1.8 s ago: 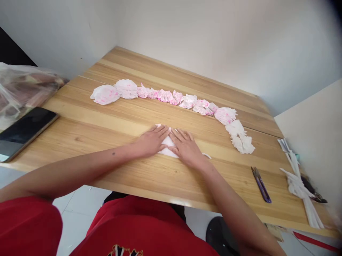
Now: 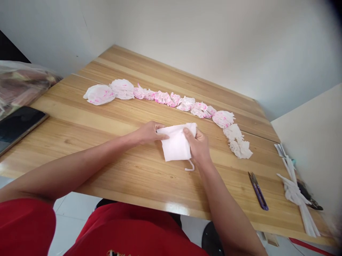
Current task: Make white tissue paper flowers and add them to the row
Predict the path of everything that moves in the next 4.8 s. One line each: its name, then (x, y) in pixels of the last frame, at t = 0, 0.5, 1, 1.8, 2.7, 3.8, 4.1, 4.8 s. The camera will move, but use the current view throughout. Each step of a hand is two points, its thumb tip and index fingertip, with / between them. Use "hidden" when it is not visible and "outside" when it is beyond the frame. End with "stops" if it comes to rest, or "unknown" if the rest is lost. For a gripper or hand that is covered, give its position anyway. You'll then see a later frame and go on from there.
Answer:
white tissue paper sheet: (177, 142) (177, 135) (175, 142) (174, 138) (176, 140) (176, 150) (178, 143) (173, 125)
left hand: (170, 139)/(170, 136) (177, 126)/(172, 128) (174, 127)/(169, 132) (169, 122)/(166, 127) (173, 125)/(172, 135) (177, 138)/(173, 142) (176, 130)/(172, 131) (164, 119)/(162, 122)
right hand: (183, 130)/(182, 132) (187, 132)/(179, 127) (178, 135)/(177, 131) (191, 131)/(174, 128) (179, 134)/(178, 132) (179, 138)/(178, 135) (184, 137)/(187, 120) (183, 128)/(181, 129)

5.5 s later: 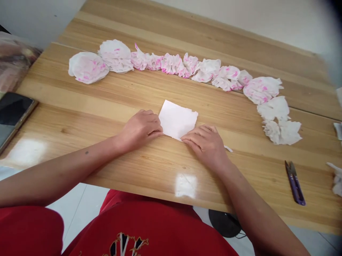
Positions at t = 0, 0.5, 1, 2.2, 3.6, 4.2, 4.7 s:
left hand: (164, 131)/(159, 134) (165, 129)/(157, 130) (165, 128)/(156, 129) (168, 158)/(173, 145) (166, 152)/(173, 146) (167, 151)/(172, 146) (168, 144)/(170, 144)
right hand: (185, 138)/(182, 141) (186, 136)/(185, 140) (182, 141)/(176, 138) (198, 140)/(193, 140) (187, 145)/(188, 138) (190, 142)/(190, 146) (190, 141)/(191, 144)

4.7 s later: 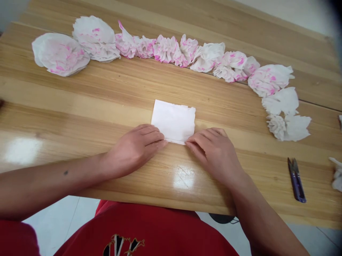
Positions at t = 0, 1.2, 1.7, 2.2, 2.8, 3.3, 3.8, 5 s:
white tissue paper sheet: (174, 122) (173, 121) (172, 123) (173, 123) (173, 125) (173, 123) (178, 122) (167, 145)
left hand: (163, 148)/(166, 147) (162, 144)/(165, 141) (143, 146)/(148, 138) (163, 165)/(170, 150) (161, 161)/(167, 152) (165, 151)/(167, 145) (166, 135)/(164, 136) (161, 123)/(158, 126)
right hand: (189, 142)/(189, 145) (181, 150)/(171, 142) (180, 148)/(171, 145) (179, 148)/(171, 143) (201, 144)/(195, 142) (190, 142)/(185, 142) (194, 141)/(187, 139) (190, 129)/(186, 130)

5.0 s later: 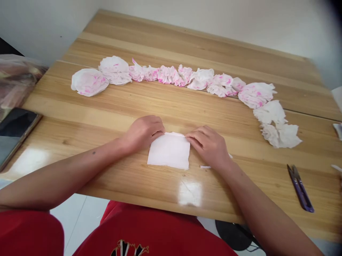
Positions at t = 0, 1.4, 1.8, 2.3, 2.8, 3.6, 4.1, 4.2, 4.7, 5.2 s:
white tissue paper sheet: (170, 151) (168, 151) (168, 151) (168, 151) (168, 151) (170, 148) (175, 144) (176, 142) (176, 130) (171, 133)
left hand: (165, 131)/(162, 135) (159, 132)/(155, 137) (158, 132)/(155, 137) (157, 133)/(152, 139) unknown
right hand: (190, 136)/(186, 138) (189, 140)/(184, 141) (189, 140)/(183, 142) (190, 140)/(183, 142) (188, 141)/(183, 142) (192, 140)/(188, 141) (198, 136)/(194, 131) (199, 135)/(193, 128) (201, 139)/(189, 136) (190, 147)/(183, 146)

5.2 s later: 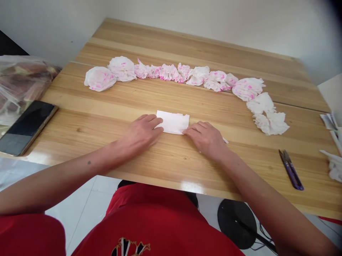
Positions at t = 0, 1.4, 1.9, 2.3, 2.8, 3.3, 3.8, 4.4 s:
white tissue paper sheet: (173, 122) (174, 122) (175, 121) (176, 141) (170, 134) stops
right hand: (190, 133)/(184, 134) (182, 134)/(181, 136) (185, 131)/(182, 133) (193, 129)/(191, 132) (184, 126)/(182, 129) (184, 126)/(180, 128) (188, 126)/(182, 128) (188, 126)/(181, 130)

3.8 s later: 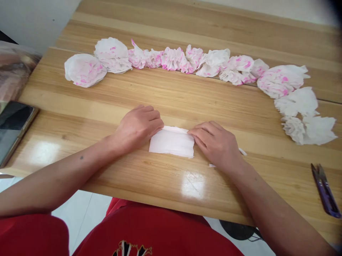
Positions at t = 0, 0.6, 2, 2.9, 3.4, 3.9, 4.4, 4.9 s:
white tissue paper sheet: (172, 142) (171, 142) (173, 140) (185, 125) (178, 129) (175, 135) (180, 137) (179, 137)
left hand: (163, 126)/(159, 130) (159, 126)/(156, 130) (159, 124)/(156, 127) (159, 122)/(167, 116) (157, 131)/(162, 128) (156, 142)/(158, 139) (172, 142)/(167, 139) (172, 139)/(163, 143)
right hand: (195, 134)/(188, 135) (196, 134)/(187, 136) (194, 132)/(191, 134) (214, 128)/(202, 123) (200, 136)/(196, 136) (194, 145)/(189, 144) (194, 145)/(188, 144) (190, 146)/(185, 144)

